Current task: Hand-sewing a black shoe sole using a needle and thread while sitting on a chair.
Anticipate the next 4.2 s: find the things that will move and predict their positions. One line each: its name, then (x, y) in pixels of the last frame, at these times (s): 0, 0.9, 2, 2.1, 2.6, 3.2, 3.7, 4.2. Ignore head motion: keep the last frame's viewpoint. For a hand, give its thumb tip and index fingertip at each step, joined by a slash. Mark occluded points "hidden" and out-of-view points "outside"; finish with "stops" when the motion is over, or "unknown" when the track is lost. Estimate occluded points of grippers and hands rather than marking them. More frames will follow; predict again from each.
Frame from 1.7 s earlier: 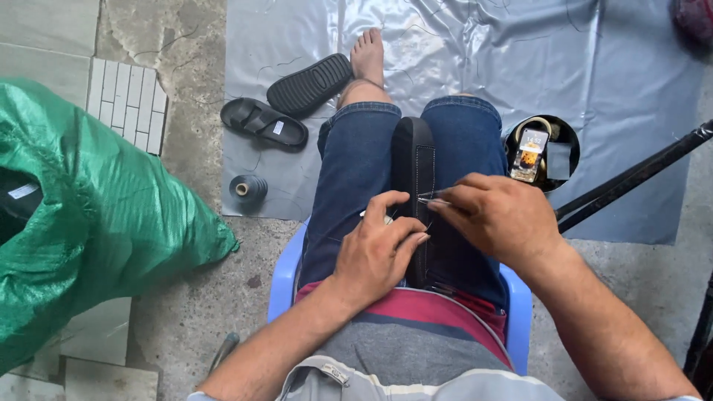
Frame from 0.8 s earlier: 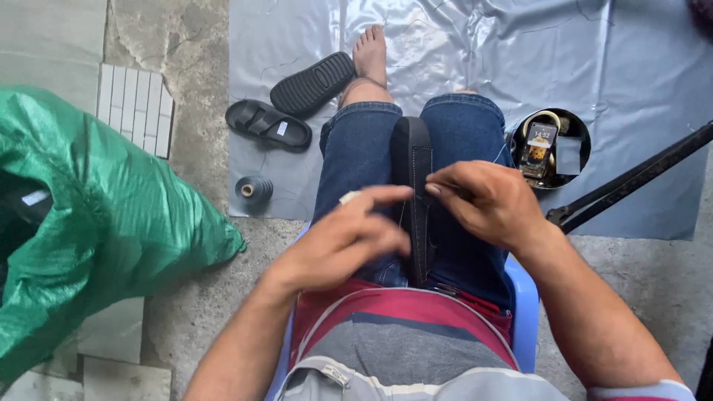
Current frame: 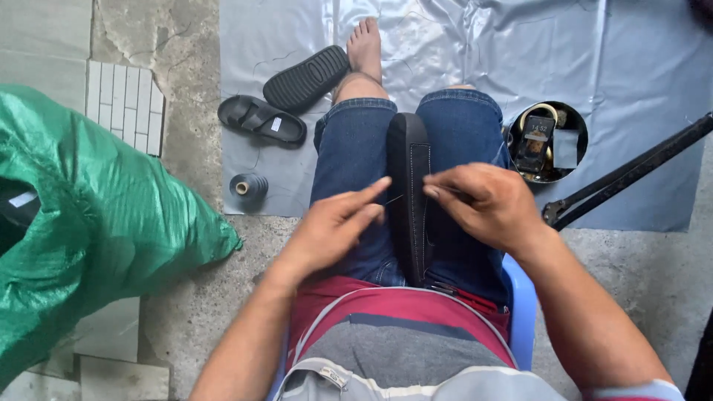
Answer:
sewing awl needle: hidden (415, 187) (411, 189) (412, 187) (412, 188) (406, 184) (457, 170) (437, 191)
strand of grey thread: (393, 199) (394, 200) (391, 199) (390, 198) (381, 206) (395, 190) (444, 195) (430, 194)
left hand: (372, 209)/(386, 188) (406, 215)/(399, 163) (407, 209)/(395, 157) (409, 209)/(397, 156) (355, 224)/(360, 220) (392, 202)/(392, 179) (398, 202)/(416, 168) (415, 193)/(419, 188)
right hand: (430, 195)/(427, 186) (456, 197)/(417, 185) (432, 192)/(420, 189) (432, 193)/(423, 189) (437, 200)/(419, 188) (433, 194)/(415, 184) (504, 195)/(468, 161) (445, 207)/(440, 168)

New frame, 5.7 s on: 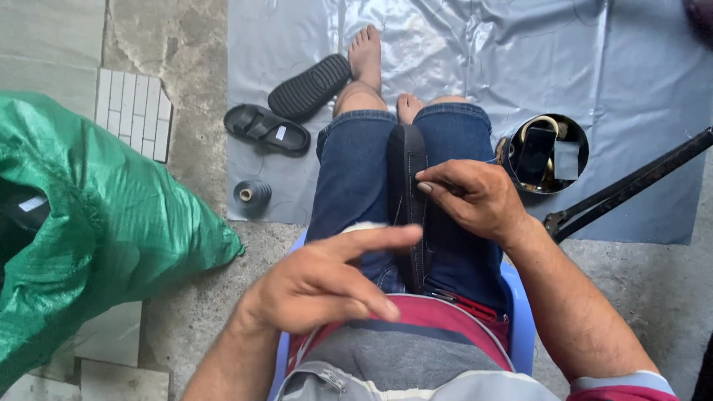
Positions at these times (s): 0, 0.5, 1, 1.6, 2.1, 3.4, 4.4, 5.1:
sewing awl needle: hidden hidden (425, 197) (418, 188) (419, 188) hidden (454, 182) (429, 204)
strand of grey thread: (398, 212) (488, 168) (387, 203) (417, 197) hidden hidden (451, 201) (426, 205)
left hand: (373, 295)/(397, 298) (392, 215)/(403, 191) (335, 189)/(336, 164) (410, 217)/(404, 162) (414, 217)/(407, 164) (381, 221)/(385, 219) (430, 210)/(432, 180) (414, 219)/(417, 213)
right hand: (423, 189)/(420, 180) (421, 188)/(420, 183) (469, 212)/(436, 192) (457, 198)/(422, 186) (450, 203)/(425, 189) (445, 199)/(423, 187) (498, 203)/(462, 172) (442, 211)/(443, 202)

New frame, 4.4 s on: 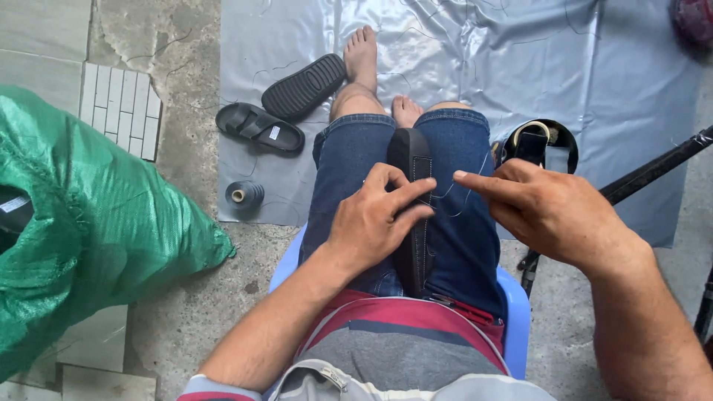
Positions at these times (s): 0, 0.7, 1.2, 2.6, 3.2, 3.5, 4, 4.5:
black sandal with stitched sole: (413, 209) (410, 210) (410, 211) (410, 211) (410, 206) (411, 206) (407, 207) (398, 208)
sewing awl needle: (450, 185) (426, 206) hidden hidden (416, 187) (416, 186) (410, 192) (403, 197)
strand of grey thread: (448, 204) (423, 207) (432, 210) (380, 195) (395, 196) hidden hidden hidden
left hand: (427, 213)/(429, 183) (410, 222)/(414, 216) (391, 222)/(402, 188) (289, 168)/(291, 177) (408, 213)/(406, 157) (408, 212)/(405, 156) (414, 208)/(410, 157) (401, 218)/(395, 168)
right hand: (493, 206)/(459, 175) (438, 214)/(439, 205) (464, 194)/(461, 164) (478, 203)/(454, 171) (455, 194)/(421, 184) (455, 192)/(420, 183) (447, 195)/(424, 186) (427, 196)/(408, 194)

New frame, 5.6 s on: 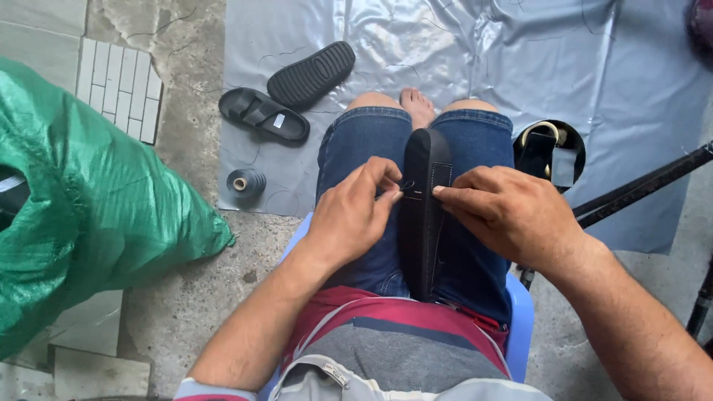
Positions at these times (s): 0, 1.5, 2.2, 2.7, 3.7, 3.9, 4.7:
sewing awl needle: (426, 193) (441, 205) (509, 106) (519, 124) (433, 185) (433, 186) (434, 193)
strand of grey thread: (408, 192) (438, 216) (406, 200) hidden hidden hidden hidden
left hand: (398, 198)/(401, 182) (423, 225)/(428, 220) (355, 250)/(381, 246) (394, 214)/(414, 190) (421, 212)/(423, 155) (422, 213)/(423, 156) (426, 216)/(429, 165)
right hand: (450, 205)/(438, 194) (453, 220)/(454, 213) (475, 132)/(466, 143) (473, 146)/(469, 161) (473, 197)/(437, 182) (472, 197)/(437, 183) (463, 196)/(441, 191)

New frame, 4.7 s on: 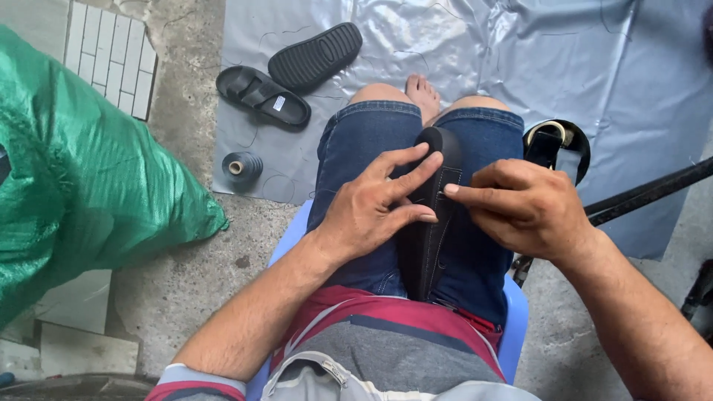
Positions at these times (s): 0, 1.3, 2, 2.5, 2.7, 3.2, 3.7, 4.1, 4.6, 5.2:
sewing awl needle: (441, 193) (434, 185) (484, 180) (451, 195) (465, 175) (510, 112) (525, 117) (486, 146) (442, 178) (440, 181)
strand of grey thread: hidden hidden (473, 190) (446, 207) (444, 204) (414, 206) (446, 195) (467, 188) hidden hidden
left hand: (431, 216)/(438, 163) (415, 201)/(422, 172) (453, 205)/(460, 177) (433, 215)/(436, 209) (427, 217)/(432, 204) (384, 257)/(408, 239) (396, 207)/(421, 176) (316, 161)/(312, 134) (427, 206)/(434, 149) (433, 206)/(441, 154)
right hand: (470, 198)/(448, 191) (459, 202)/(444, 186) (522, 213)/(495, 166) (456, 207)/(458, 196) (461, 205)/(459, 202) (479, 141)/(474, 151) (480, 156)/(489, 168) (537, 190)/(512, 157) (485, 193)/(446, 175) (476, 197)/(452, 179)

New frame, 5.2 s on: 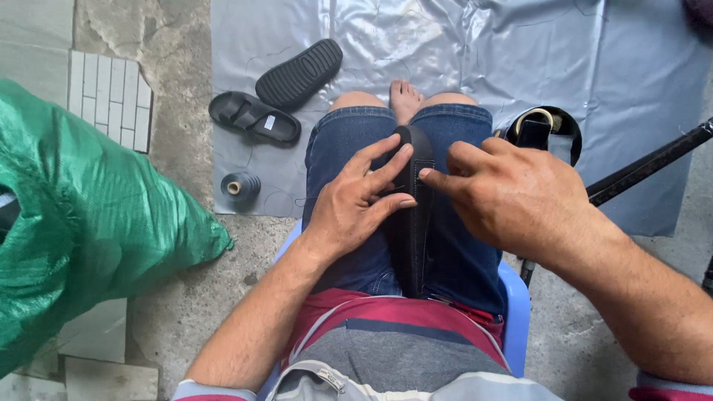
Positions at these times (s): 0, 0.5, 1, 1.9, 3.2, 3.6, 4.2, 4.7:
sewing awl needle: (415, 177) (415, 180) (409, 177) (410, 174) (434, 189) (499, 111) (487, 86) hidden
strand of grey thread: hidden hidden (395, 184) (399, 181) (424, 180) (435, 199) (411, 190) (391, 182)
left hand: (410, 202)/(410, 152) (407, 203)/(405, 153) (387, 196)/(387, 168) (390, 199)/(413, 162) (415, 214)/(415, 213) (383, 202)/(387, 173) (398, 215)/(398, 169) (335, 191)/(353, 163)
right hand: (450, 190)/(426, 174) (448, 181)/(423, 177) (432, 182)/(420, 171) (441, 186)/(422, 171) (445, 198)/(442, 183) (460, 149)/(454, 154) (445, 119)/(452, 129) (480, 155)/(474, 162)

